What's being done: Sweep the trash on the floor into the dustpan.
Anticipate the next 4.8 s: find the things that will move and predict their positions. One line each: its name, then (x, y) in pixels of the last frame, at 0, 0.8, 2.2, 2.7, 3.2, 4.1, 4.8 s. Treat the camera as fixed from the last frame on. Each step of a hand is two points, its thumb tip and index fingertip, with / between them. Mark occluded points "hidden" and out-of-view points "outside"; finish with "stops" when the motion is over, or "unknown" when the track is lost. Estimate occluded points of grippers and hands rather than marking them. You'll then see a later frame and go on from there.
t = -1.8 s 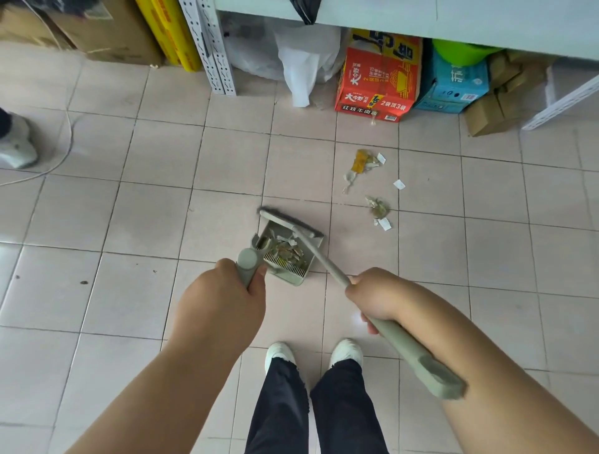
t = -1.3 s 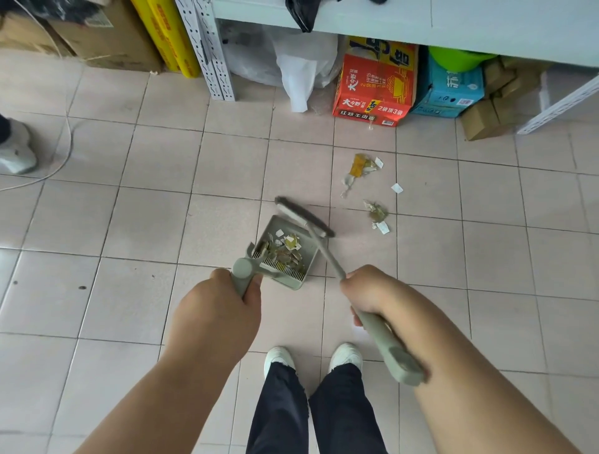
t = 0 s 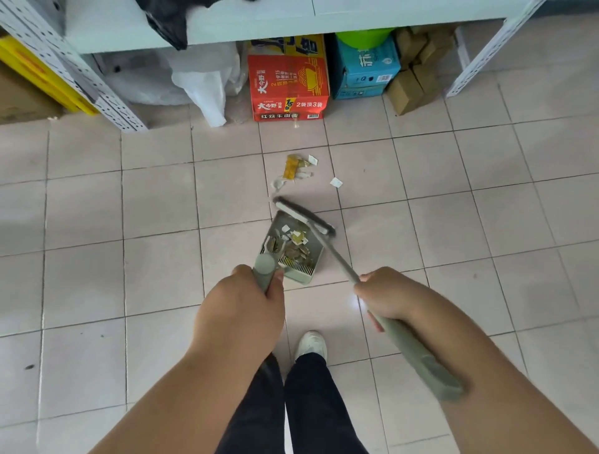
green long-handled broom: (346, 269) (332, 269) (327, 184) (322, 212) (308, 232) (224, 228) (250, 280)
green long-handled dustpan: (290, 248) (259, 253) (250, 193) (247, 194) (227, 219) (121, 323) (145, 350)
yellow wrapper scrap: (292, 168) (292, 168) (292, 168) (237, 178) (226, 197) (226, 197) (219, 243)
clump of tea bags and paper scraps: (297, 242) (273, 246) hidden hidden hidden (164, 297) (183, 316)
left hand: (275, 262)/(254, 285) (245, 277)/(221, 303) (253, 192)/(233, 210) (249, 195)/(231, 215) (230, 218)/(212, 239) (106, 333)/(95, 367) (114, 355)/(109, 390)
right hand: (365, 288)/(359, 298) (348, 303)/(340, 308) (332, 203)/(330, 221) (344, 225)/(335, 230) (328, 243)/(326, 257) (237, 240)/(241, 251) (263, 292)/(264, 298)

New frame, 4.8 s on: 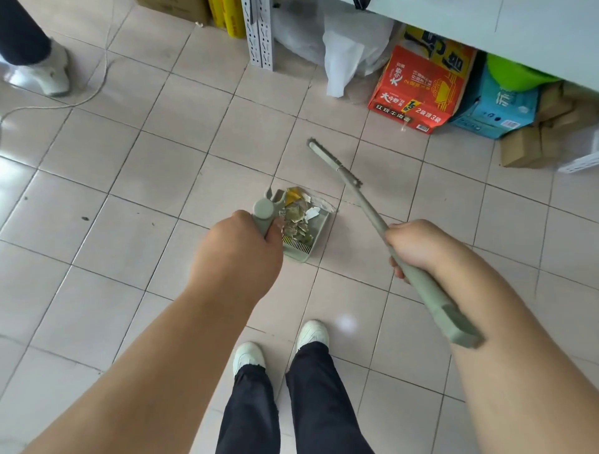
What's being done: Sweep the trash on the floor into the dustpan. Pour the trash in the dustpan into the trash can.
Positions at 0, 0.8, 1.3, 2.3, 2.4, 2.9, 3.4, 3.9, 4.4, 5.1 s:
green long-handled broom: (376, 221) (342, 243) (304, 266) (381, 263) (415, 268) outside outside outside outside outside
green long-handled dustpan: (298, 223) (269, 238) (261, 240) (347, 271) (383, 271) outside outside outside outside outside
yellow wrapper scrap: (293, 196) (279, 206) hidden hidden hidden hidden hidden hidden hidden hidden
clump of tea bags and paper scraps: (299, 223) (271, 239) (266, 247) (355, 275) (390, 274) outside outside outside outside outside
left hand: (274, 213)/(254, 240) (251, 232)/(231, 256) (250, 229)/(231, 252) (342, 252)/(311, 276) (379, 252)/(343, 272) outside outside outside outside outside
right hand: (387, 236)/(377, 244) (355, 257)/(343, 263) (317, 287)/(318, 281) (388, 260)/(392, 272) (426, 267)/(434, 279) outside outside outside outside outside

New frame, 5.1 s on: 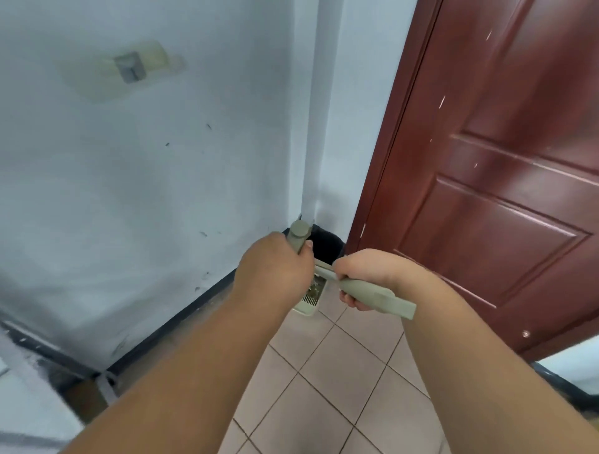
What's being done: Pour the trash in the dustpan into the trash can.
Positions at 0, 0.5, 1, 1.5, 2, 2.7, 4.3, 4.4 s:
green long-handled broom: (337, 278) (345, 191) (369, 180) (389, 178) (389, 179) (389, 177) (398, 179) (400, 178)
green long-handled dustpan: (310, 288) (321, 199) (343, 186) (361, 190) (360, 193) (348, 183) hidden (337, 197)
clump of tea bags and paper scraps: (314, 288) (328, 255) (337, 230) (344, 212) (346, 215) hidden hidden (331, 213)
left hand: (307, 234)/(294, 259) (331, 156)/(317, 167) (361, 153)/(348, 155) (370, 167)/(357, 168) (360, 180)/(359, 183) (350, 187)/(350, 187) unknown
right hand: (340, 277)/(340, 281) (343, 193)/(345, 193) (367, 183)/(370, 180) (388, 184)/(392, 179) (392, 186)/(397, 179) (391, 182)/(397, 180) (403, 183)/(404, 183) (405, 183)/(408, 183)

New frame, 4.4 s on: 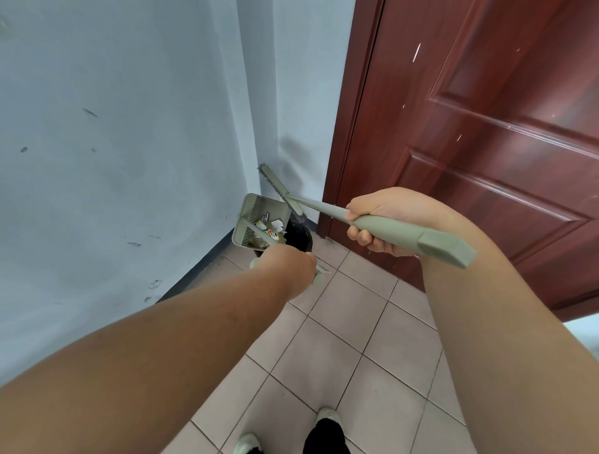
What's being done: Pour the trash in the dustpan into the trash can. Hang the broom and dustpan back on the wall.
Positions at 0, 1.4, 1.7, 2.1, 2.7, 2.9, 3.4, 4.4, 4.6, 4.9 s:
green long-handled broom: (337, 212) (344, 213) (317, 204) (275, 172) (240, 130) (235, 122) (240, 100) (152, 81) (135, 75) (105, 65)
green long-handled dustpan: (262, 224) (272, 217) (274, 221) (255, 202) (225, 192) (226, 195) (242, 181) (158, 159) (151, 150) (141, 139)
clump of tea bags and paper scraps: (271, 227) hidden (289, 256) stops
left hand: (310, 262)/(293, 265) (288, 249)/(292, 240) (272, 202)/(262, 199) (240, 172)/(230, 172) (217, 130)/(199, 135) (216, 125)/(197, 133) (214, 94)/(193, 103) (100, 65)/(81, 66) (89, 62)/(68, 64) (68, 52)/(46, 58)
right hand: (344, 219)/(348, 221) (352, 218)/(353, 220) (317, 203)/(320, 207) (279, 157)/(282, 156) (232, 92)/(237, 109) (229, 88)/(231, 105) (251, 95)/(236, 101) (147, 74)/(130, 62) (140, 73)/(108, 55) (113, 64)/(77, 53)

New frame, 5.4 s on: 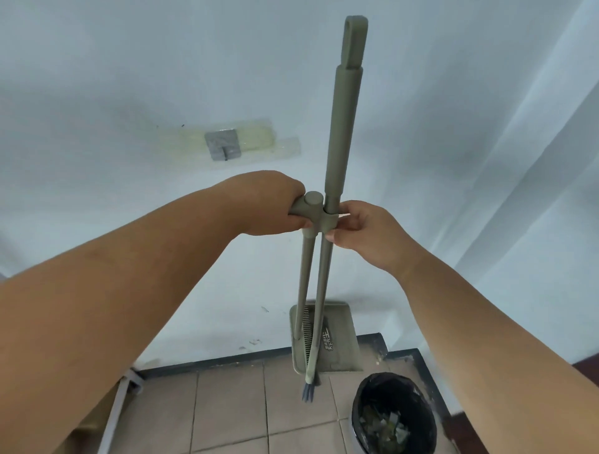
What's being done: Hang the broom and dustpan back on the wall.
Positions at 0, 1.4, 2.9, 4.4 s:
green long-handled broom: (328, 229) (228, 211) (230, 218) (228, 230)
green long-handled dustpan: (320, 330) (239, 368) (222, 357) (228, 337)
left hand: (308, 215)/(290, 208) (235, 182)/(227, 187) (234, 190)/(232, 191) (229, 214)/(231, 205)
right hand: (326, 234)/(320, 217) (227, 191)/(229, 196) (230, 199)/(232, 208) (226, 214)/(230, 211)

